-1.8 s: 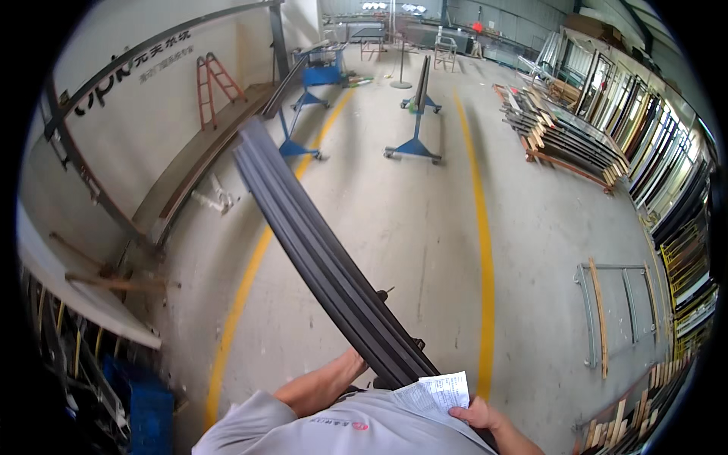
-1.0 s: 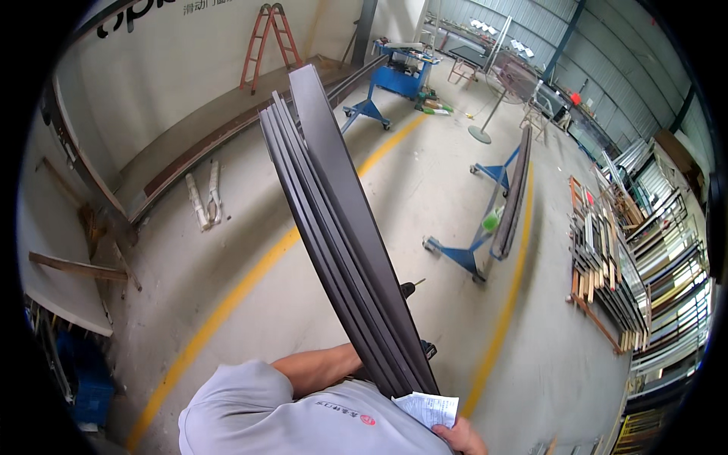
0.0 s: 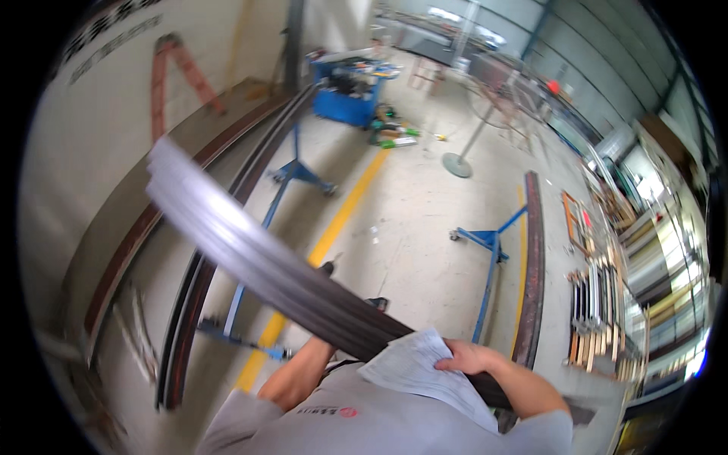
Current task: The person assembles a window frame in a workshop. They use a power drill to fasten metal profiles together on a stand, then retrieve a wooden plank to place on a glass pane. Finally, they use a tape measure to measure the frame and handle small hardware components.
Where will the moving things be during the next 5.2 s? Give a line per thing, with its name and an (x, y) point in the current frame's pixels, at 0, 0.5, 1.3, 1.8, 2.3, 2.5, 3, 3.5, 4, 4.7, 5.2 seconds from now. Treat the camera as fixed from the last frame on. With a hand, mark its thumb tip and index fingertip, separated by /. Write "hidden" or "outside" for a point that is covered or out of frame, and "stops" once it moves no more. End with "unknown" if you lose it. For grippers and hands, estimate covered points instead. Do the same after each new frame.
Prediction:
dark ribbed metal profile: (330, 318) (344, 238) (341, 288) (357, 272) (352, 280) (354, 284) (354, 286) (345, 277) (342, 268) (314, 267) (318, 274)
long smooth dark metal profile: (339, 301) (343, 227) (320, 292) (348, 286) (347, 294) (347, 296) (350, 296) (341, 284) (338, 275) (309, 274) (311, 281)
cordless power drill: (347, 290) (323, 230) hidden hidden hidden hidden (375, 271) (392, 277) (400, 280) (409, 287) (407, 285)
white printed paper sheet: (419, 370) (403, 230) (317, 211) (296, 230) (295, 252) (294, 256) (295, 261) (298, 262) (304, 246) (247, 198) (261, 204)
left hand: (331, 291)/(344, 294) (288, 236)/(294, 233) (322, 277)/(313, 272) (338, 285)/(331, 289) (333, 291)/(329, 294) (333, 291)/(330, 294) (373, 280)/(373, 281) (384, 281)/(392, 282) (401, 288)/(407, 291) (411, 293)/(417, 297) (407, 292)/(413, 295)
right hand: (435, 366)/(429, 345) (401, 216)/(385, 214) (321, 194)/(313, 204) (291, 229)/(292, 238) (291, 256)/(295, 264) (291, 258)/(294, 265) (287, 261)/(286, 266) (288, 262)/(284, 260) (287, 250)/(286, 250) (248, 190)/(251, 190) (262, 190)/(266, 190)

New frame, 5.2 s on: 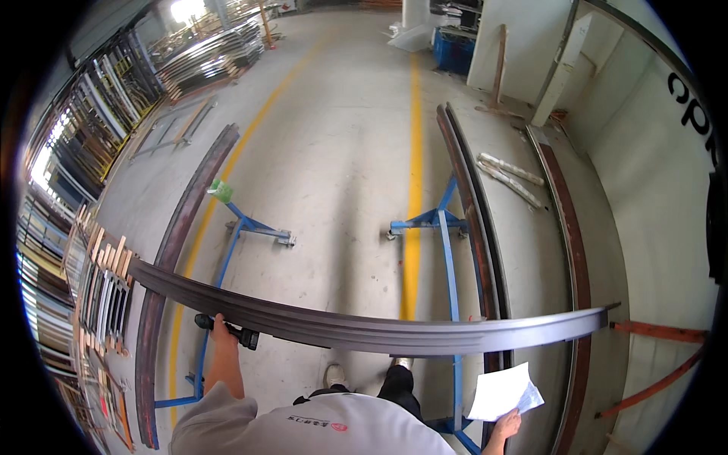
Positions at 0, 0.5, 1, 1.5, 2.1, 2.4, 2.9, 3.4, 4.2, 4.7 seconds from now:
dark ribbed metal profile: (358, 339) (353, 338) (280, 334) (200, 309) (224, 304) (238, 309) (228, 306) (232, 315) (243, 320) (291, 359)
long smooth dark metal profile: (364, 325) (363, 325) (270, 321) (197, 297) (227, 286) (242, 290) (231, 287) (232, 296) (239, 302) (303, 331)
cordless power drill: (225, 330) (217, 333) (216, 330) (196, 344) (113, 334) (124, 338) (132, 341) (155, 360) (136, 344) (154, 196)
white printed paper sheet: (504, 392) (451, 400) (484, 385) (279, 315) (324, 321) (334, 322) (322, 329) (329, 329) (323, 339) (438, 270)
blue wheeled stand with green cup: (182, 267) (182, 267) (182, 267) (182, 267) (158, 300) (163, 303) (162, 303) (183, 311) (190, 284) (195, 237)
left hand: (220, 316)/(219, 318) (213, 317)/(216, 312) (214, 315)/(213, 317) (194, 332)/(195, 335) (118, 342)/(108, 333) (125, 344)/(121, 336) (132, 344)/(129, 340) (158, 365)/(151, 361) (139, 351)/(134, 350) (157, 205)/(152, 203)
right hand: (515, 408)/(511, 414) (460, 424)/(456, 429) (479, 401)/(482, 399) (298, 301)/(310, 307) (329, 308)/(344, 318) (341, 311)/(354, 320) (329, 313)/(341, 321) (342, 318)/(353, 328) (347, 325)/(354, 331) (470, 274)/(461, 281)

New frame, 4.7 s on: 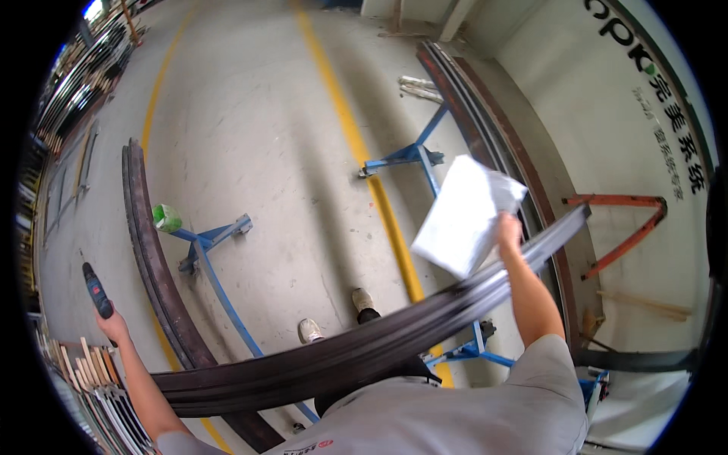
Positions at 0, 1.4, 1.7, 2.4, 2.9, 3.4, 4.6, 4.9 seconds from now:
cordless power drill: (99, 293) (126, 318) (125, 314) (352, 177) (555, 415) (552, 454) outside (584, 454)
white printed paper sheet: (466, 216) (499, 212) (495, 211) (499, 362) (453, 438) outside (556, 442) (556, 442)
blue wheeled stand with dark beam: (500, 205) (481, 220) (478, 243) (473, 277) stops
left hand: (109, 303)/(102, 304) (142, 318)/(143, 327) (139, 312)/(140, 320) (343, 245)/(336, 221) (546, 424)/(556, 414) outside outside outside/(572, 451)
right hand: (500, 212)/(493, 220) (526, 225)/(524, 227) (529, 218)/(527, 226) (529, 410)/(524, 406) outside outside outside outside/(584, 453)

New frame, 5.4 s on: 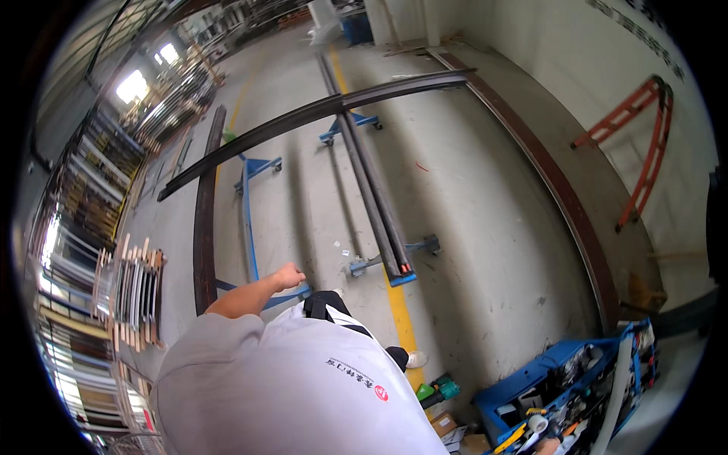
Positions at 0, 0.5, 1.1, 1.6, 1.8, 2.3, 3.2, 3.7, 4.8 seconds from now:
dark ribbed metal profile: (290, 122) (290, 122) (269, 152) (261, 172) (260, 166) (256, 146) (243, 128) (217, 127) (263, 163)
long smooth dark metal profile: (313, 108) (313, 108) (313, 108) (232, 136) (224, 123) (193, 134) stops
left hand: (304, 278)/(301, 280) (269, 251)/(271, 255) (232, 165)/(239, 168) (239, 157)/(241, 157) (237, 152)/(239, 153) (235, 126)/(237, 132) (226, 113)/(231, 121) (185, 127)/(187, 124) (231, 174)/(241, 174)
right hand: (555, 434)/(561, 432) (400, 254)/(408, 248) (276, 126)/(278, 116) (275, 129)/(277, 126) (268, 127)/(270, 124) (274, 115)/(269, 121) (265, 99)/(261, 106) (216, 112)/(210, 93) (275, 155)/(278, 155)

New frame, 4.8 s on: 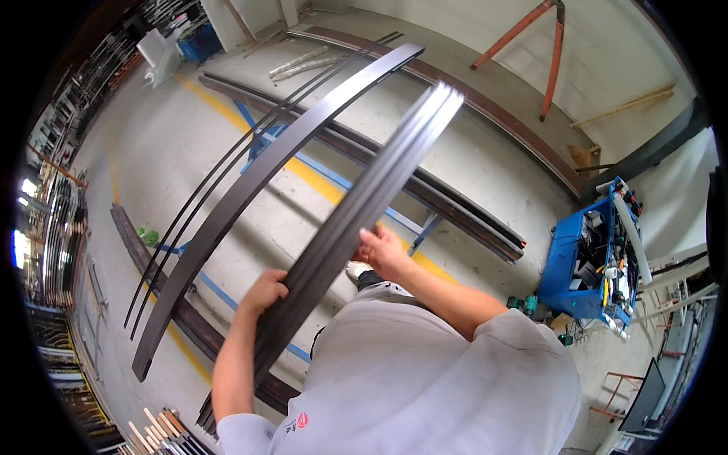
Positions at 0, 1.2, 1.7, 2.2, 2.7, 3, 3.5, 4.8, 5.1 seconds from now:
dark ribbed metal profile: (330, 250) (312, 337) (312, 337) (312, 337) (312, 337) (344, 295) (400, 315) (385, 325) (365, 317)
blue wheeled stand with green cup: (188, 313) (240, 359) (244, 358) (232, 350) (240, 361) (236, 345) (234, 344) (261, 368) (261, 368)
blue wheeled stand with dark beam: (364, 159) (363, 148) (360, 154) (376, 165) (372, 161) (365, 179) stops
left hand: (283, 296)/(294, 286) (338, 435)/(340, 441) (339, 422)/(337, 431) (342, 423)/(334, 435) (331, 430)/(325, 439) (288, 388)/(289, 389) (318, 398)/(318, 391) (436, 387)/(441, 389) (449, 379)/(448, 380)
right hand: (363, 230)/(354, 227) (473, 221)/(481, 202) (471, 242)/(480, 222) (467, 245)/(478, 219) (455, 240)/(460, 206) (387, 270)/(359, 236) (425, 293)/(404, 278) (491, 193)/(488, 187) (490, 192)/(493, 187)

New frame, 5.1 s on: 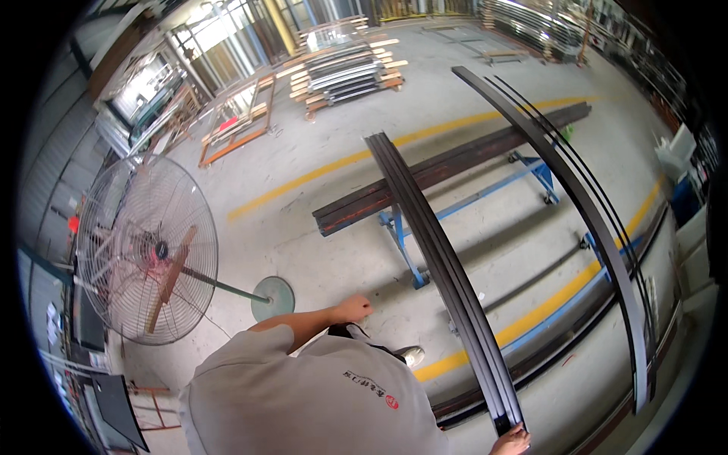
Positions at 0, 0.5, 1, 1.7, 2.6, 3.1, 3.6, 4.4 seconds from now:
dark ribbed metal profile: (449, 279) (454, 257) (475, 264) stops
left hand: (368, 310)/(364, 311) (311, 311)/(309, 316) (282, 264)/(281, 269) (263, 197)/(261, 202) (320, 97)/(318, 101) (356, 80)/(355, 83) (393, 56)/(393, 59) (395, 59)/(396, 59)
right hand: (518, 421)/(518, 428) (434, 291)/(451, 282) (317, 249)/(328, 242) (282, 174)/(289, 178) (350, 82)/(356, 85) (396, 51)/(399, 54) (417, 34)/(419, 37) (387, 30)/(385, 31)

